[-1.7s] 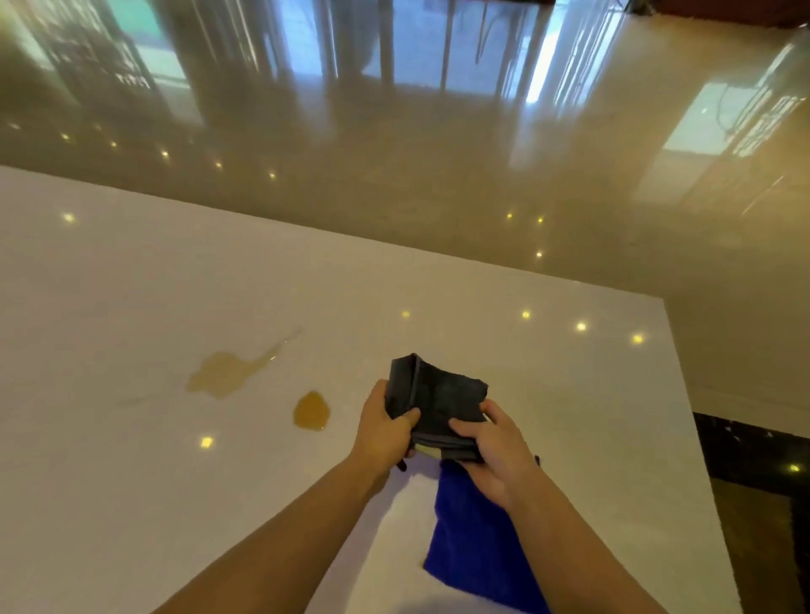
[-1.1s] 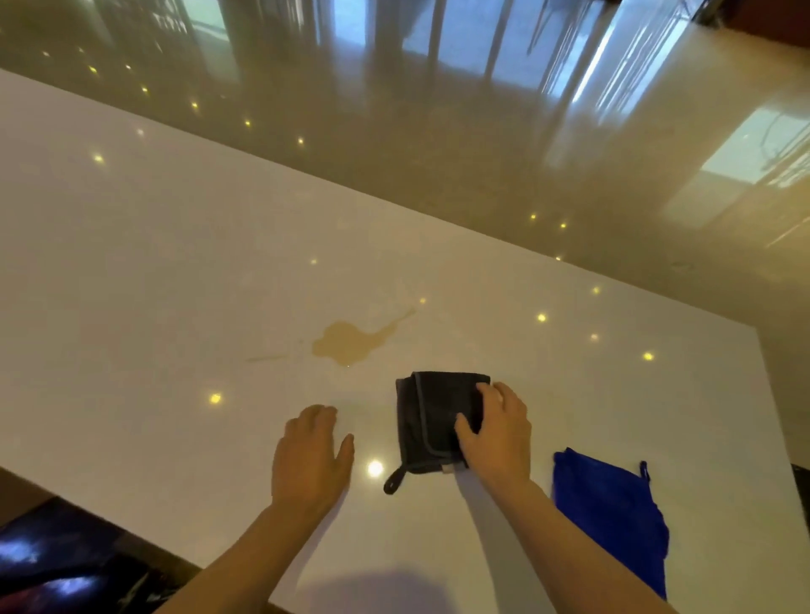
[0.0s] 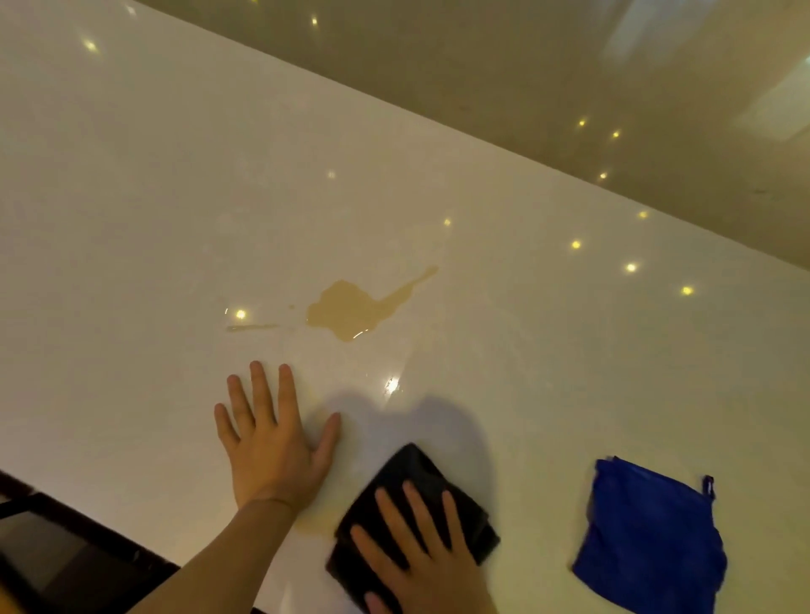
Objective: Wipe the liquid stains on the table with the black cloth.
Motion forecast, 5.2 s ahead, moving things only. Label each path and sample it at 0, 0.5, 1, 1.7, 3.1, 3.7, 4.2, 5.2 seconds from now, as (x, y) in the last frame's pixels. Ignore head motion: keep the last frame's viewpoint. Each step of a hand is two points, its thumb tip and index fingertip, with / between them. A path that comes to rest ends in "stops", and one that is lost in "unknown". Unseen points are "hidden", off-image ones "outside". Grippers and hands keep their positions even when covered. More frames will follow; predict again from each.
black cloth: (411, 532) (461, 386) (450, 366) (403, 340) (257, 304) (367, 341) (403, 337) (534, 323)
left hand: (333, 416)/(279, 369) (333, 413)/(282, 367) (336, 411)/(282, 365) (332, 412)/(281, 371) (338, 412)/(282, 368) (311, 413)/(266, 374) (316, 414)/(268, 372) (336, 412)/(281, 364)
right hand: (373, 585)/(360, 514) (413, 402)/(426, 353) (394, 362)/(423, 302) (376, 279)/(355, 277) (196, 340)/(176, 306) (301, 364)/(291, 321) (331, 350)/(336, 299) (472, 307)/(497, 275)

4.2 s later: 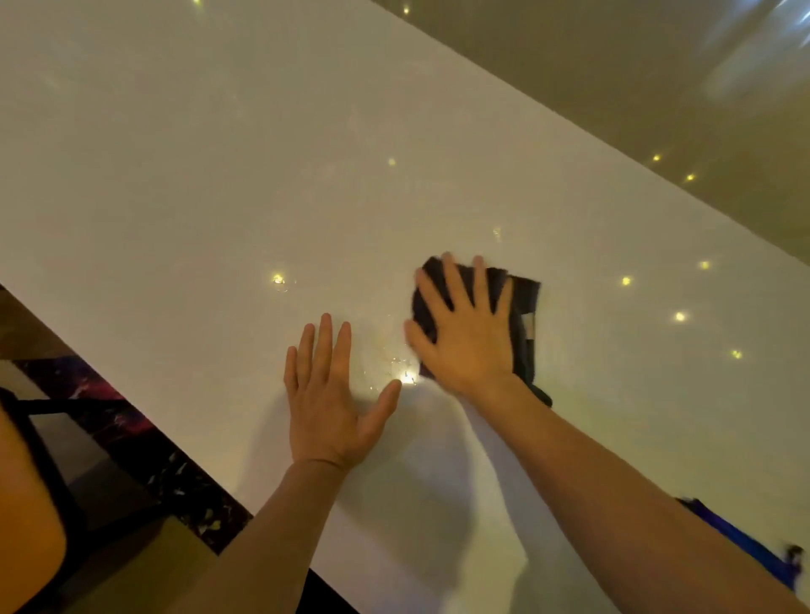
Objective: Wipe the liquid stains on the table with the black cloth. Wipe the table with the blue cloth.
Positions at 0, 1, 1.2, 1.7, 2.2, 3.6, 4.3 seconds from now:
black cloth: (477, 324) (602, 334) (476, 415) (474, 419) (678, 376) (758, 443) (758, 443)
blue cloth: (749, 542) (749, 542) (749, 542) (749, 542) (749, 542) (555, 527) (502, 370)
left hand: (393, 377)/(346, 326) (407, 381)/(359, 322) (409, 382)/(361, 323) (500, 407)/(479, 403) (791, 381)/(809, 355) (390, 395)/(331, 348) (384, 394)/(326, 351)
right hand: (412, 318)/(425, 269) (564, 308)/(592, 282) (435, 438)/(442, 382) (559, 428)/(553, 420) outside (480, 550)/(451, 496) (448, 397)/(429, 355)

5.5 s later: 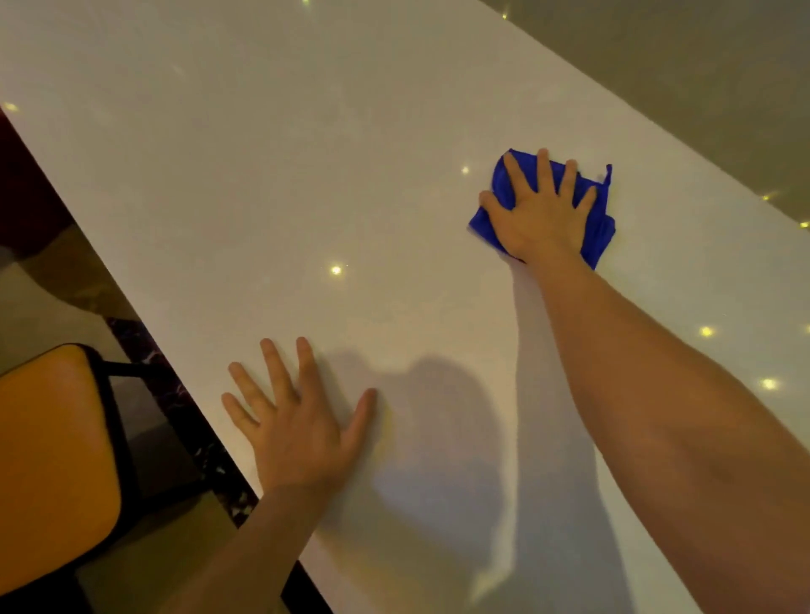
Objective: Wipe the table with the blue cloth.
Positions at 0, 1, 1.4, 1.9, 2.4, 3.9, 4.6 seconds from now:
blue cloth: (544, 213) (421, 589) (502, 288) (453, 583) (545, 383) outside outside
left hand: (367, 391)/(301, 342) (364, 388)/(299, 342) (364, 389)/(303, 342) (365, 389)/(303, 344) (364, 388)/(303, 344) outside outside
right hand: (488, 192)/(516, 158) (349, 596)/(364, 514) (441, 282)/(458, 243) (378, 598)/(388, 515) (487, 364)/(519, 326) outside outside

